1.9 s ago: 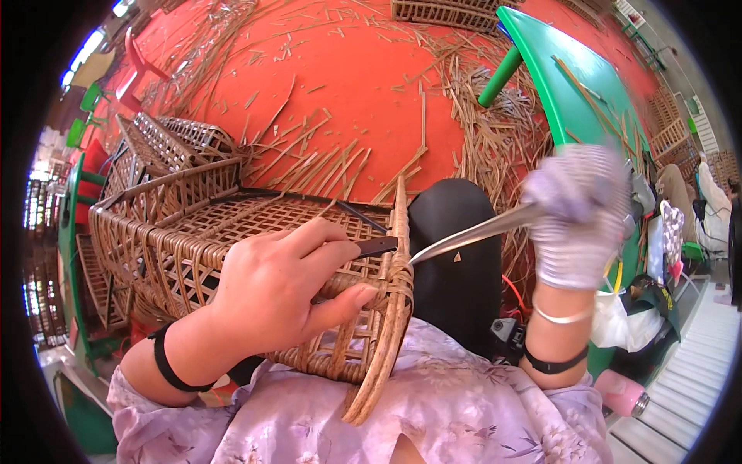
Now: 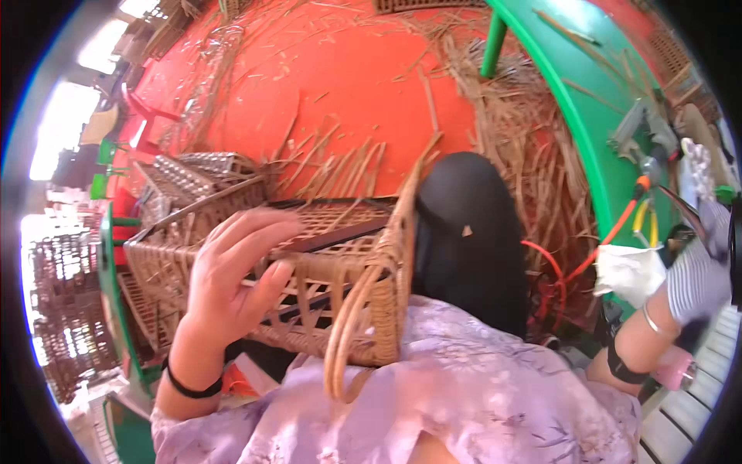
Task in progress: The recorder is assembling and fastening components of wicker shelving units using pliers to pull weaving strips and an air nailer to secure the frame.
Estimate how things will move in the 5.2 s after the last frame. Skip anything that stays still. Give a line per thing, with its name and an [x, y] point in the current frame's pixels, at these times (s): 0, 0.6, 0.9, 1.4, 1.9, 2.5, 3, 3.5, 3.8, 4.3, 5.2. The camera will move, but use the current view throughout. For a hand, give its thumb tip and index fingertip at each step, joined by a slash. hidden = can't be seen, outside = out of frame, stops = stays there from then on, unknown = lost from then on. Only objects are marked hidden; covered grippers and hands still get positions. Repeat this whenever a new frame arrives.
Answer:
wicker shelf tray with black metal frame: [284, 273] [251, 294] [254, 289] [218, 123] [247, 192] [271, 186] [241, 189] [236, 192] [236, 193] [237, 196] [219, 204]
metal pliers: [699, 226] [657, 144] hidden hidden hidden hidden hidden hidden hidden hidden hidden
left hand: [291, 267]/[293, 227] [325, 258]/[309, 236] [333, 194]/[304, 228] unknown

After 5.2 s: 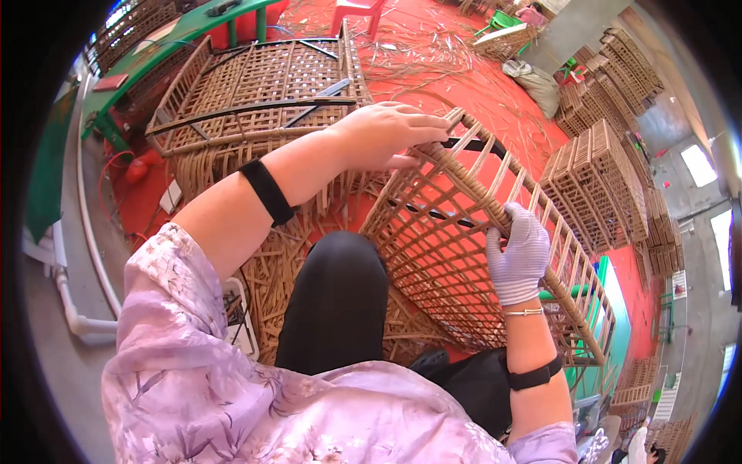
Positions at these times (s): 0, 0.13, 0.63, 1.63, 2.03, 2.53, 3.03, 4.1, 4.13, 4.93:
wicker shelf tray with black metal frame: [475, 238] [476, 236] [482, 241] [553, 298] [549, 299] [547, 300] [543, 293] [536, 290] [536, 290] [547, 301]
left hand: [417, 164]/[446, 141] [420, 162]/[447, 142] [410, 165]/[440, 130] [496, 238]/[527, 209] [560, 322]/[587, 309] [569, 331]/[584, 313] [572, 331]/[580, 316] [567, 338]/[576, 322] stops
right hand: [498, 228]/[507, 207] [497, 227]/[506, 207] [492, 232]/[504, 212] [579, 369]/[590, 369] [568, 361]/[571, 362] [580, 355]/[578, 356] [585, 352]/[581, 356] [587, 357]/[583, 362] [586, 357]/[583, 362] [573, 376]/[575, 375]

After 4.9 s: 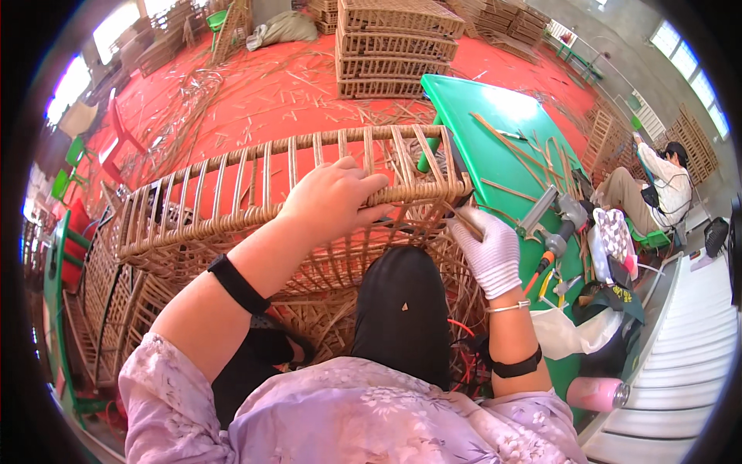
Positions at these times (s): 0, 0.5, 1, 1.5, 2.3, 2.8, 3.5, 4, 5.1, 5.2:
wicker shelf tray with black metal frame: [307, 209] [304, 211] [296, 212] [264, 226] [258, 223] [214, 234] [200, 253] [198, 258] [197, 254] [192, 251]
left hand: [384, 211]/[379, 184] [381, 221]/[378, 188] [385, 217]/[382, 185] [401, 218]/[390, 188] [400, 219]/[398, 183] [162, 222]/[162, 212] [134, 202]/[148, 219] [140, 200]/[142, 214] [138, 207]/[140, 209] [142, 222]/[134, 209]
right hand: [458, 221]/[464, 215] [522, 187]/[516, 205] [574, 206]/[573, 207] [546, 192]/[523, 183] [537, 149]/[547, 169] [573, 160]/[571, 160] [294, 179]/[303, 144] [291, 182]/[294, 153] [291, 184]/[291, 156] [287, 184]/[287, 157]

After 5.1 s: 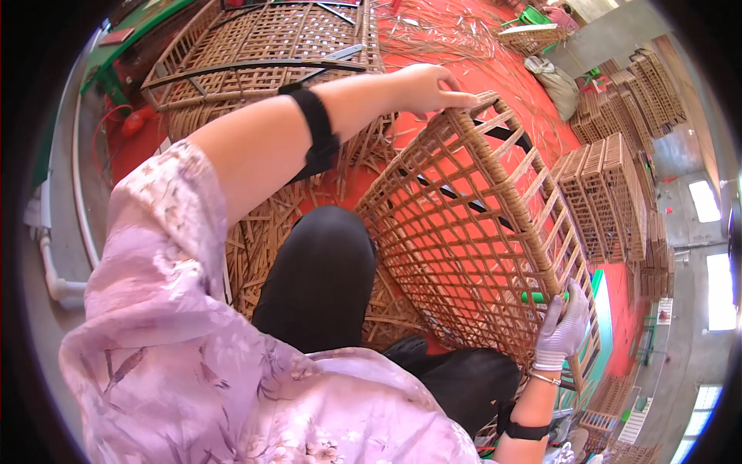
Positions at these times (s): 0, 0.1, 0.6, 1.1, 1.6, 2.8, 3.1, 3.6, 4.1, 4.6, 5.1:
wicker shelf tray with black metal frame: [475, 232] [482, 230] [503, 244] [521, 253] [521, 266] [536, 296] [544, 308] [554, 319] [567, 343] [555, 327] [478, 237]
left hand: [473, 107]/[454, 98] [466, 125]/[468, 101] [457, 150]/[492, 145] [462, 158]/[495, 145] [492, 211]/[510, 195] [526, 279]/[552, 268] [523, 275]/[548, 266] [541, 295]/[571, 275] [556, 359]/[582, 351] [557, 355]/[580, 346] [478, 292]/[508, 262]
right hand: [560, 296]/[574, 282] [559, 293]/[573, 280] [505, 233]/[535, 215] [520, 259]/[548, 242] [517, 254]/[549, 238] [542, 318]/[566, 307] [542, 319]/[564, 303] [577, 397]/[564, 388] [599, 402]/[594, 400] [600, 388]/[591, 395] [548, 371]/[538, 356]

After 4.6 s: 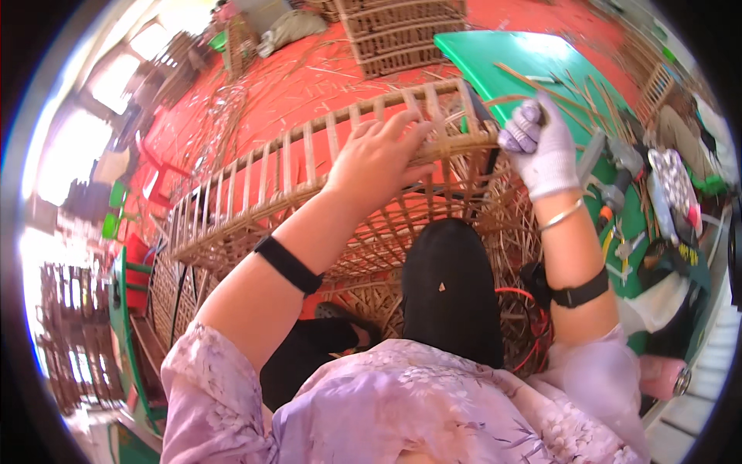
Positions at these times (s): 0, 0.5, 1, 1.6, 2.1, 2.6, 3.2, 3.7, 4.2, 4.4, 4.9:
wicker shelf tray with black metal frame: [342, 191] [338, 195] [309, 173] [269, 172] [282, 202] [304, 172] [314, 186] [296, 196] [269, 218] [303, 216] [302, 238]
left hand: [426, 170]/[425, 128] [267, 284]/[243, 256] [229, 324]/[208, 311] [196, 299]/[174, 279] [219, 307]/[201, 288] [201, 266]/[175, 250] [188, 214]/[181, 201] [180, 257]/[167, 240] [225, 288]/[210, 269] [246, 306]/[233, 289] [248, 335]/[245, 320]
right hand: [536, 91]/[534, 115] [517, 152]/[493, 159] outside/[390, 27] [158, 80]/[217, 56] [195, 29]/[236, 24] [165, 57]/[203, 45] [277, 127]/[315, 54] [333, 109]/[378, 119] [198, 211]/[225, 177] [258, 236]/[271, 209] [295, 240]/[272, 205]

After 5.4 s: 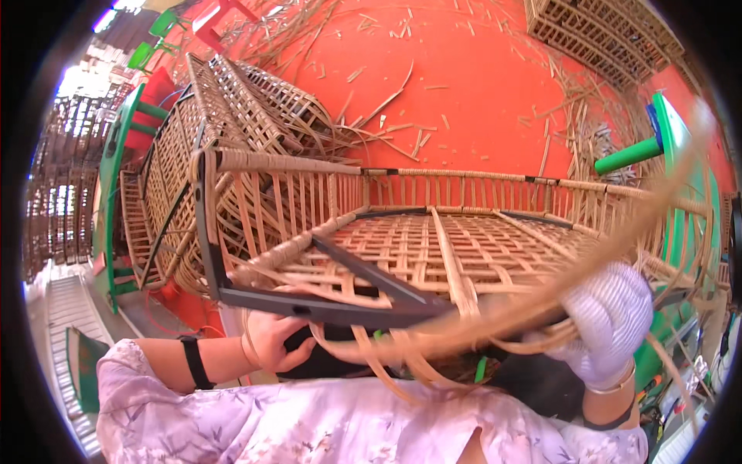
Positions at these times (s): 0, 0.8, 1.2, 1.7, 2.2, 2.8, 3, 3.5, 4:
wicker shelf tray with black metal frame: [435, 244] [477, 255] [469, 272] [509, 282] stops
left hand: [308, 341]/[318, 322] [333, 364]/[333, 348] [338, 390]/[331, 375] unknown
right hand: [529, 334]/[561, 283] [525, 346]/[541, 322] [523, 369]/[539, 347] [582, 458]/[598, 458] outside [607, 461]/outside outside unknown

